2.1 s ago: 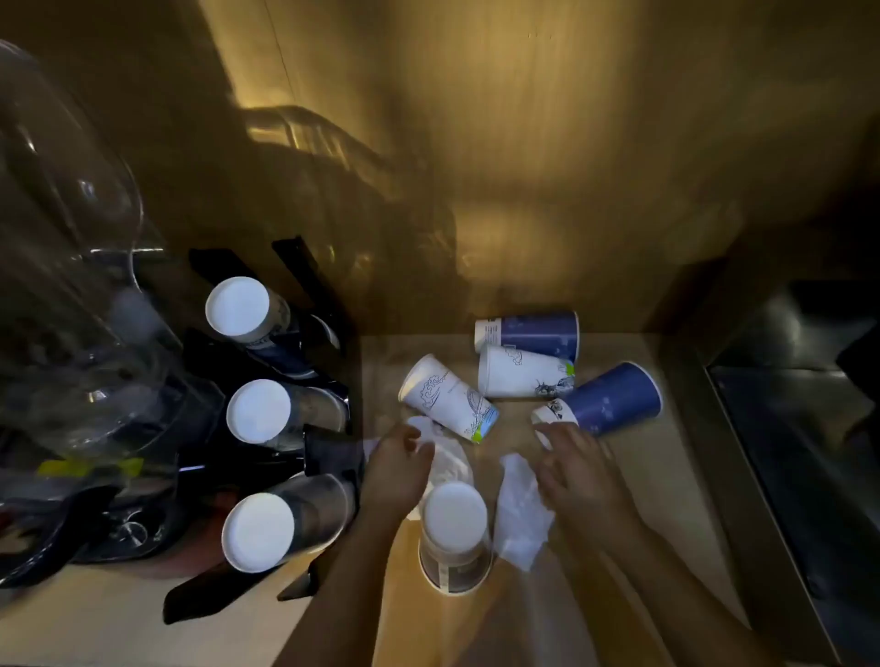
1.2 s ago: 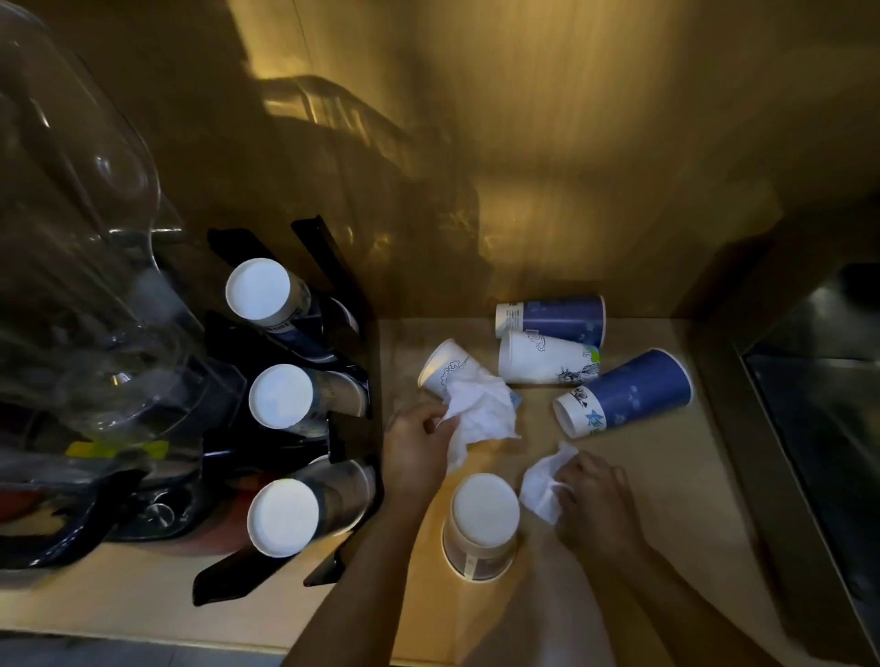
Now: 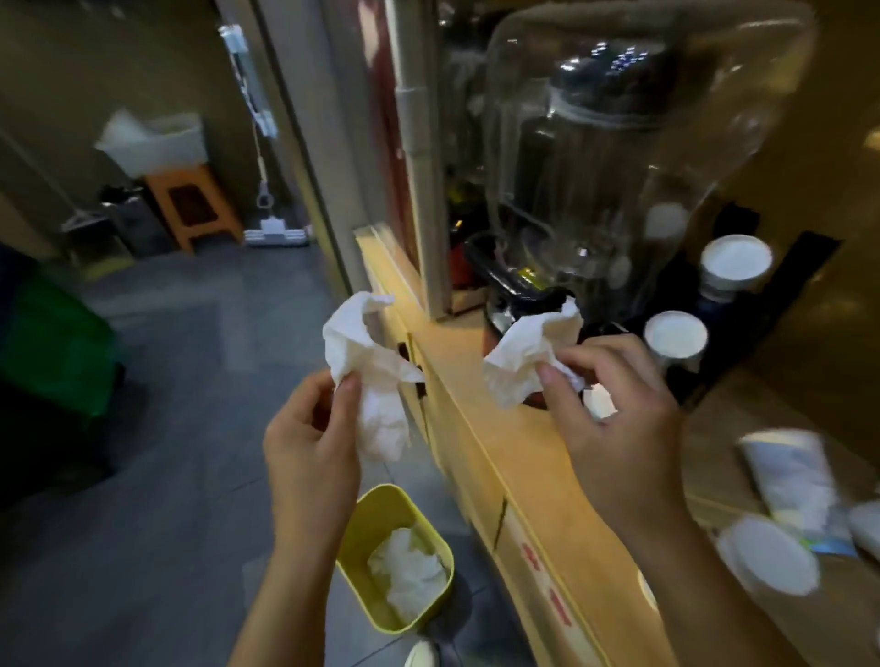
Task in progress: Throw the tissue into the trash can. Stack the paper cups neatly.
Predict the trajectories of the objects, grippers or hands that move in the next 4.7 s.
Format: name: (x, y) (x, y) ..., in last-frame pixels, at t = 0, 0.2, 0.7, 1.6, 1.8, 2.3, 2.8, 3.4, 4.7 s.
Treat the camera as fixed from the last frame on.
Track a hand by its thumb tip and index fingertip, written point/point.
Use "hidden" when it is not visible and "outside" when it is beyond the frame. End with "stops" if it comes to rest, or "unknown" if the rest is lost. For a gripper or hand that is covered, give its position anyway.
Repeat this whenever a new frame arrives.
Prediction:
large crumpled white tissue: (369, 369) (272, 391) (317, 499) (361, 513) (361, 513) hidden hidden hidden hidden
small crumpled white tissue: (531, 351) (411, 367) (370, 454) (381, 538) (381, 538) hidden hidden hidden hidden
white paper cup with blue-green rim: (797, 488) (797, 488) (797, 488) (797, 488) (797, 488) (797, 488) (797, 488) (797, 488) (783, 472)
left hand: (350, 376)/(375, 388) (261, 413)/(281, 419) (302, 503)/(311, 514) (351, 528)/(351, 532) (344, 448)/(343, 447) (353, 282)/(358, 274) (560, 252)/(572, 226) outside (771, 527)/(823, 491)
right hand: (549, 365)/(549, 356) (431, 377)/(435, 368) (384, 466)/(382, 467) (389, 523)/(393, 520) (368, 450)/(373, 440) (356, 283)/(360, 257) (592, 242)/(610, 196) outside outside

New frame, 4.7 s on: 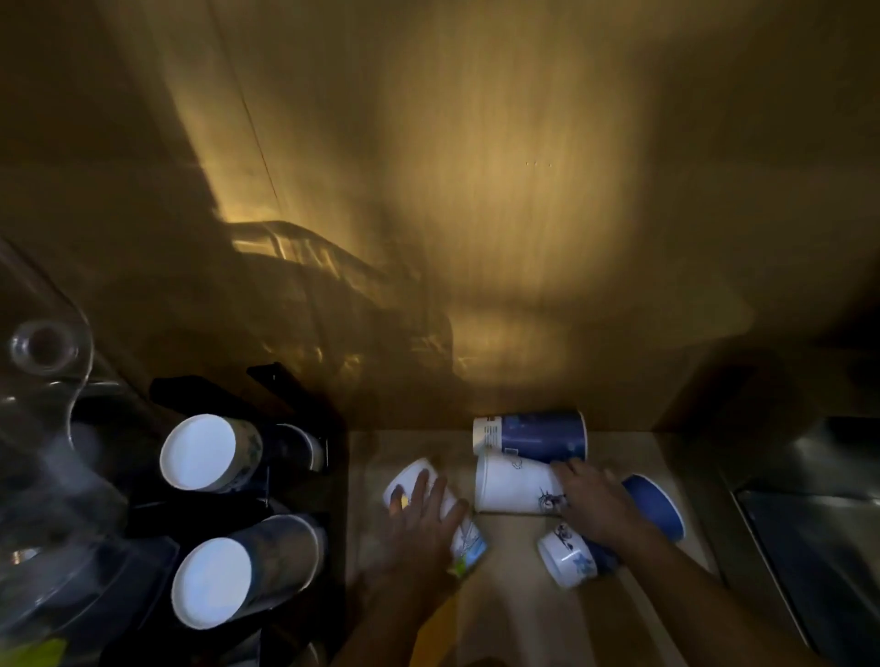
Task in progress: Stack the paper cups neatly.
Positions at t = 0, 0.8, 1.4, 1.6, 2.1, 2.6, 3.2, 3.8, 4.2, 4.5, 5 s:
white paper cup with blue-green rim: (435, 514) (449, 516) (467, 525) (463, 529) hidden hidden hidden hidden hidden hidden hidden
white paper cup with black drawing: (520, 484) (513, 463) (554, 448) (512, 452) (479, 524) stops
blue paper cup with white base: (532, 435) (532, 435) (532, 435) (532, 435) (532, 435) (532, 435) (532, 435) (551, 431) (563, 439) (565, 440) (535, 414)
left hand: (463, 563)/(463, 494) (477, 542)/(441, 496) (485, 553)/(453, 497) (489, 551)/(454, 494) (494, 562)/(455, 499) (489, 566)/(471, 508) (513, 428)/(521, 387) (510, 447)/(503, 421) (525, 466)/(521, 407) (529, 469)/(526, 424) (516, 414)/(524, 363)
right hand: (560, 494)/(551, 457) (531, 480)/(544, 431) (539, 442)/(557, 377) (510, 453)/(528, 395) (473, 535)/(476, 481) (472, 542)/(474, 488) (491, 547)/(475, 492) (501, 542)/(483, 488) (495, 536)/(476, 486) stops

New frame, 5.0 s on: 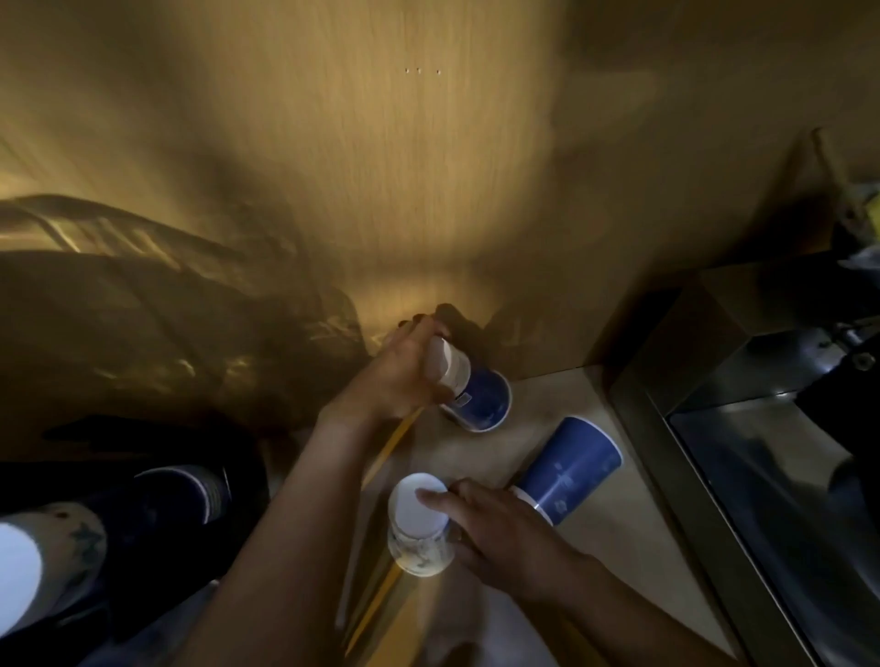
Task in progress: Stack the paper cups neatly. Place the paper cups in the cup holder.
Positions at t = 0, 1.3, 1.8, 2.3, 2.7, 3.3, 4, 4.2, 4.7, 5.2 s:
blue paper cup with white base: (470, 388) (466, 430) (467, 457) hidden hidden hidden hidden hidden hidden hidden
blue paper cup with star-patterned white base: (568, 470) (569, 344) (477, 389) (470, 420) (487, 468) (506, 522) outside stops
tall nested blue paper cups: outside outside outside outside outside outside (439, 605) (470, 595) (495, 665) outside
left hand: (449, 392)/(449, 331) (473, 439)/(452, 384) (464, 446)/(444, 377) (438, 415)/(434, 393) (413, 472)/(388, 416) outside outside/(351, 660) outside outside/(482, 608) outside/(497, 621)
right hand: (446, 531)/(414, 482) (552, 353)/(620, 297) (460, 396)/(499, 327) (463, 425)/(474, 382) (471, 433)/(477, 379) (484, 440)/(480, 379) (513, 533)/(511, 551) (537, 529)/(540, 556) (501, 644)/outside (511, 645)/outside

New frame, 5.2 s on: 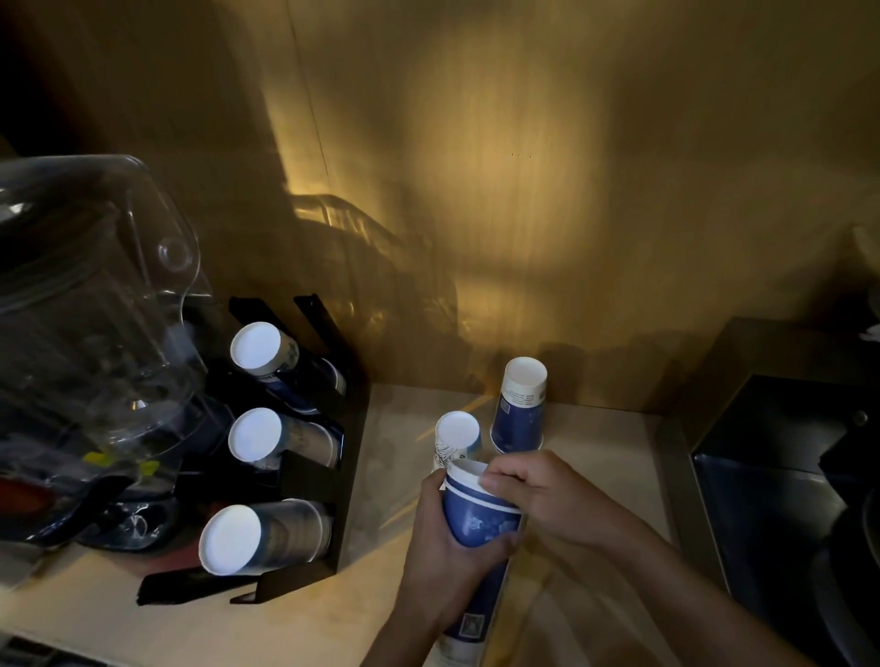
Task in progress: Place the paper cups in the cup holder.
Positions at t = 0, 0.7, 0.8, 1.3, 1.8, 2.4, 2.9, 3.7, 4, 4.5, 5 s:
tall nested blue paper cups: (477, 553) (490, 582) (484, 576) (443, 584) (395, 569) (392, 569) (447, 566) (409, 550) (405, 556) (384, 479) (309, 326)
white paper cup with drawing and green patch: (470, 473) (505, 458) (503, 459) (471, 476) (484, 398) (413, 431) stops
left hand: (524, 545)/(473, 470) (503, 583)/(494, 492) (511, 581)/(484, 487) (471, 581)/(443, 487) (417, 577)/(378, 500) (424, 552)/(376, 488) (460, 533)/(456, 493) (452, 522)/(391, 454) (401, 497)/(371, 450) (287, 452)/(332, 428) (209, 360)/(262, 353)
right hand: (474, 475)/(488, 500) (518, 385)/(517, 403) (504, 400)/(509, 415) (521, 513)/(461, 456) (478, 441)/(523, 389) (455, 457)/(455, 437) (454, 459)/(461, 484) (390, 477)/(414, 505) (435, 473)/(393, 437) (376, 499)/(369, 403) (286, 414)/(310, 341)

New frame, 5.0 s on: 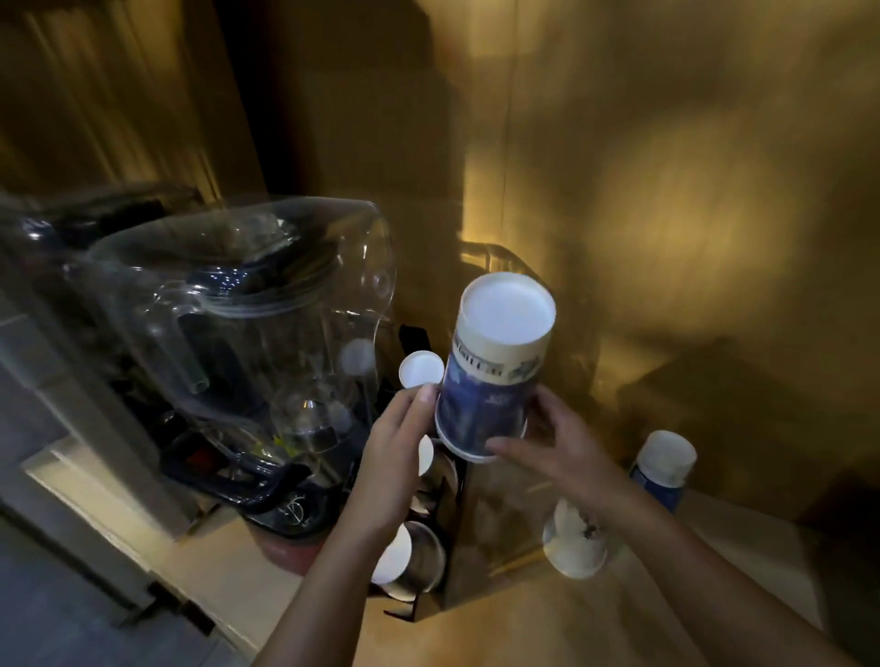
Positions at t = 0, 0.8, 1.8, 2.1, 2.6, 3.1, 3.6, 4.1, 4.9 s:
white paper cup with black drawing: (575, 556) (575, 556) (575, 556) (575, 556) (593, 565) (587, 578) (562, 494) (411, 441) hidden
tall nested blue paper cups: (495, 366) (446, 363) (422, 382) stops
white paper cup with drawing and green patch: (576, 527) (576, 527) (576, 527) (576, 527) (578, 543) (576, 550) (567, 464) (451, 390) (424, 451)
left hand: (433, 385)/(463, 385) (413, 342)/(392, 316) (528, 374)/(511, 345) (564, 464)/(550, 441) (569, 513)/(575, 522) (517, 515)/(543, 558) (515, 464)/(533, 479) (373, 398)/(398, 405) (412, 467)/(406, 430)
right hand: (486, 447)/(496, 380) (422, 383)/(453, 325) (514, 394)/(522, 363) (568, 469)/(592, 428) (570, 546)/(600, 500) (570, 551)/(598, 505) (569, 474)/(606, 405) (446, 422)/(466, 348) (418, 465)/(421, 440)

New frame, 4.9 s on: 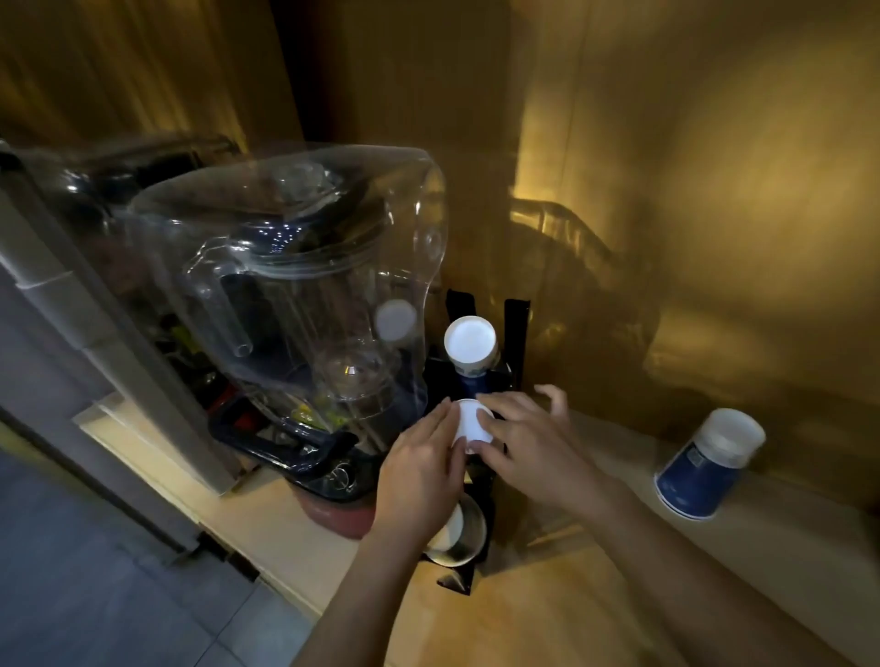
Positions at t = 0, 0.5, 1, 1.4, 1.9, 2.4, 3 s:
blue paper cup with star-patterned white base: (710, 463) (710, 463) (710, 463) (726, 459) (712, 464) (706, 403) (565, 270)
white paper cup with drawing and green patch: (472, 422) (452, 438) stops
left hand: (465, 439)/(457, 400) (595, 424)/(571, 364) (718, 451)/(700, 402) (735, 458)/(723, 422) (718, 500)/(671, 470) (634, 431)/(644, 436) (474, 308)/(502, 308)
right hand: (471, 437)/(473, 412) (573, 403)/(576, 359) (729, 428)/(742, 395) (715, 448)/(740, 413) (714, 455)/(745, 415) (697, 401)/(737, 338) (562, 273)/(609, 178)

